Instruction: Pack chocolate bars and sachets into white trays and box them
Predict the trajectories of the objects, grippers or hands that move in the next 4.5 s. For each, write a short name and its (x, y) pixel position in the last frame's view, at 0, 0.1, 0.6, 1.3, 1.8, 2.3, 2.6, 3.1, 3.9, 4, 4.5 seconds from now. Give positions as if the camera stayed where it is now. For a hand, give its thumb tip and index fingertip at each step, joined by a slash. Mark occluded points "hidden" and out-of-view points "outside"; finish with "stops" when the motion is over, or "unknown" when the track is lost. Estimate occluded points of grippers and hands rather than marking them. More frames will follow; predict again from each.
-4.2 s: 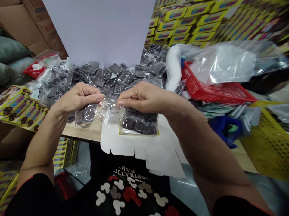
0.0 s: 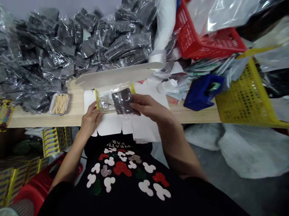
yellow printed carton with white interior: (115, 99) (115, 97) (116, 92) (120, 94) stops
clear bag of chocolate bars: (121, 101) (116, 97) stops
small red sachets: hidden hidden hidden hidden hidden (234, 9) (145, 97) (127, 88) stops
left hand: (101, 114)/(100, 113) (101, 114)/(100, 113) (108, 114)/(109, 110) (103, 109)/(105, 109) (93, 102)/(96, 100) (105, 105)/(106, 103) (105, 112)/(106, 107) (104, 107)/(106, 99) (106, 94)/(109, 90) (101, 95)/(104, 92) (123, 101)/(124, 99)
right hand: (125, 106)/(128, 108) (121, 102)/(121, 104) (140, 93)/(132, 92) (214, 28)/(206, 28) (191, 31)/(187, 33) (219, 15)/(234, 6) (141, 88)/(138, 93) (194, 74)/(183, 70) (173, 91)/(174, 91) (174, 90)/(175, 88) (221, 64)/(206, 66)

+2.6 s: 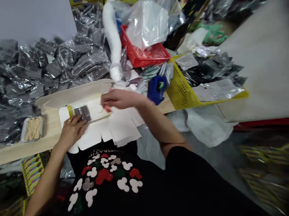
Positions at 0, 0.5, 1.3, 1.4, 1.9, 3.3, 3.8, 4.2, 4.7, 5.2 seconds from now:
small red sachets: (107, 109) (94, 118) stops
pale flat sachet: hidden hidden hidden hidden (144, 76) (98, 99) (95, 103) stops
silver foil sachet: hidden hidden hidden hidden hidden hidden hidden hidden (165, 72) (67, 110)
left hand: (84, 126)/(85, 122) (80, 123)/(81, 115) (79, 111)/(82, 106) (74, 113)/(77, 109) (98, 113)/(99, 110) (90, 110)/(92, 106) (94, 111)/(97, 106) (94, 110)/(96, 109) (90, 115)/(90, 110) (66, 110)/(62, 109)
right hand: (105, 101)/(104, 105) (143, 82)/(137, 79) (137, 96)/(138, 95) (137, 94)/(138, 93) (157, 73)/(150, 75) (195, 83)/(201, 77) unknown

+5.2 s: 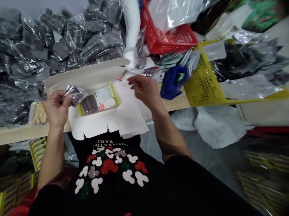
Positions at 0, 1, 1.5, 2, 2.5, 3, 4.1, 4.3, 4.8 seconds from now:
yellow printed carton with white interior: (98, 100) (97, 99) (99, 102) (97, 98) (91, 101) (85, 94) (87, 97) (83, 98) (100, 88)
silver foil sachet: (75, 95) (98, 101) (98, 101) (98, 101) hidden hidden hidden hidden hidden
left hand: (73, 95)/(69, 93) (75, 91)/(73, 87) (85, 109)/(83, 94) (79, 105)/(78, 95) (81, 109)/(71, 97) (75, 95)/(70, 93) (70, 99)/(68, 89) (59, 94)/(69, 95) (102, 92)/(106, 83)
right hand: (133, 82)/(125, 81) (113, 72)/(112, 73) (115, 92)/(111, 89) (113, 92)/(108, 88) (113, 95)/(109, 84) (106, 73)/(107, 78) (108, 93)/(102, 87) (105, 95)/(95, 86) (129, 77)/(120, 71)

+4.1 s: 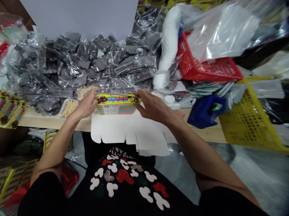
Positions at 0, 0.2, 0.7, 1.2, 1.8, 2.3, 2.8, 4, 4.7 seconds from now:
yellow printed carton with white interior: (117, 103) (114, 103) (128, 98) (134, 100) (135, 102) (131, 102) (133, 103) (132, 101) (134, 106)
left hand: (100, 101)/(100, 92) (96, 95)/(100, 98) (131, 101)/(137, 95) (139, 103)/(141, 97) (138, 107)/(143, 100) (138, 108)/(141, 105) (146, 101)/(140, 99) (141, 104)/(142, 100) (119, 112)/(120, 104)
right hand: (135, 104)/(131, 97) (132, 105)/(125, 95) (162, 93)/(152, 87) (220, 111)/(217, 112) (211, 122)/(215, 125) (144, 107)/(150, 90) (144, 107)/(156, 92) (214, 110)/(217, 113) (187, 122)/(186, 122)

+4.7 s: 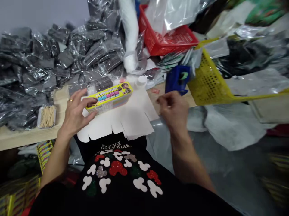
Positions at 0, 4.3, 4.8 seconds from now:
yellow printed carton with white interior: (108, 98) hidden outside
left hand: (96, 109)/(95, 100) (30, 127)/(29, 125) outside

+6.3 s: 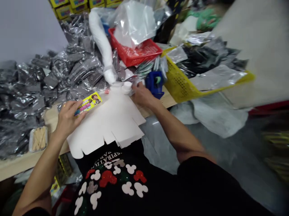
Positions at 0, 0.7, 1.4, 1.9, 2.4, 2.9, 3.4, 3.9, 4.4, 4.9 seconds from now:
yellow printed carton with white interior: (86, 106) (83, 105) (81, 104) (81, 105) (77, 108) (79, 110) stops
small clear plastic utensil: (137, 83) (107, 106) (109, 98) (103, 82) (93, 88) stops
left hand: (85, 112)/(83, 102) (82, 107)/(84, 101) (83, 108)/(84, 101) (86, 104)/(88, 101) (88, 107)/(87, 106) (90, 110)/(88, 108) (90, 110)/(88, 108) (89, 107)/(88, 108) stops
right hand: (135, 96)/(132, 90) (113, 107)/(106, 105) (109, 100)/(103, 95) (99, 84)/(99, 85) (91, 86)/(92, 89) (93, 89)/(92, 90) stops

